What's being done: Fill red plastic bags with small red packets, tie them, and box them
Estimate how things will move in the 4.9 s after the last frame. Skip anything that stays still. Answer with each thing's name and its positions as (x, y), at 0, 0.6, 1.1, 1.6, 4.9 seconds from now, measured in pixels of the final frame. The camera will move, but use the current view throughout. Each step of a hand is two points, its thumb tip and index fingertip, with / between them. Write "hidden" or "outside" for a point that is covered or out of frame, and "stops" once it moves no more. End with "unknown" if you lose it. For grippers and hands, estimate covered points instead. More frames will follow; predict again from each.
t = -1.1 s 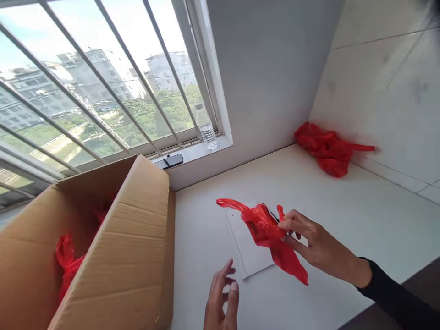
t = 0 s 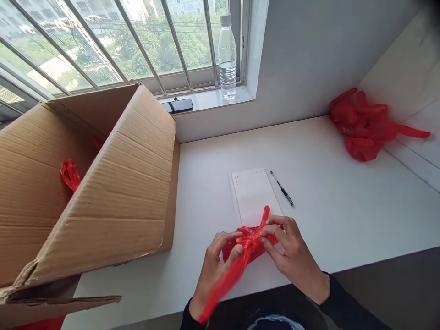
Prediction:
red plastic bag with packets: (247, 245) (249, 248) (247, 246) (252, 241) (242, 265)
left hand: (240, 245)/(244, 241) (240, 243)/(242, 240) (237, 240)/(235, 228) (229, 237)/(224, 228) (226, 268)/(217, 250)
right hand: (266, 237)/(261, 236) (259, 239)/(259, 239) (261, 237)/(257, 229) (279, 230)/(282, 238) unknown

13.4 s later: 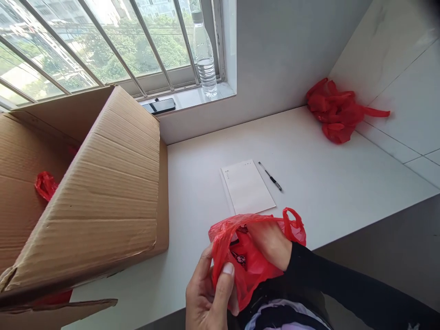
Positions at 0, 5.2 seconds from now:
red plastic bag with packets: (247, 257) (222, 211)

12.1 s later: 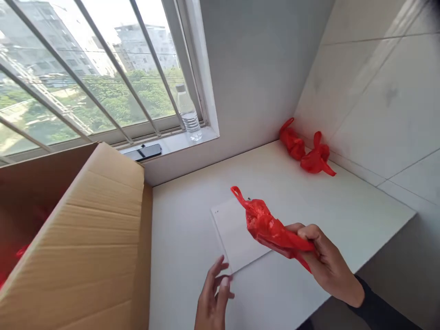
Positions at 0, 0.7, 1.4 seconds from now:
knotted red plastic bag: (269, 229) (246, 295) (250, 297)
left hand: (224, 273)/(224, 258) (229, 324)/(241, 305) (236, 318)/(241, 312)
right hand: (296, 241)/(298, 247) (257, 319)/(250, 317) (262, 310)/(253, 300)

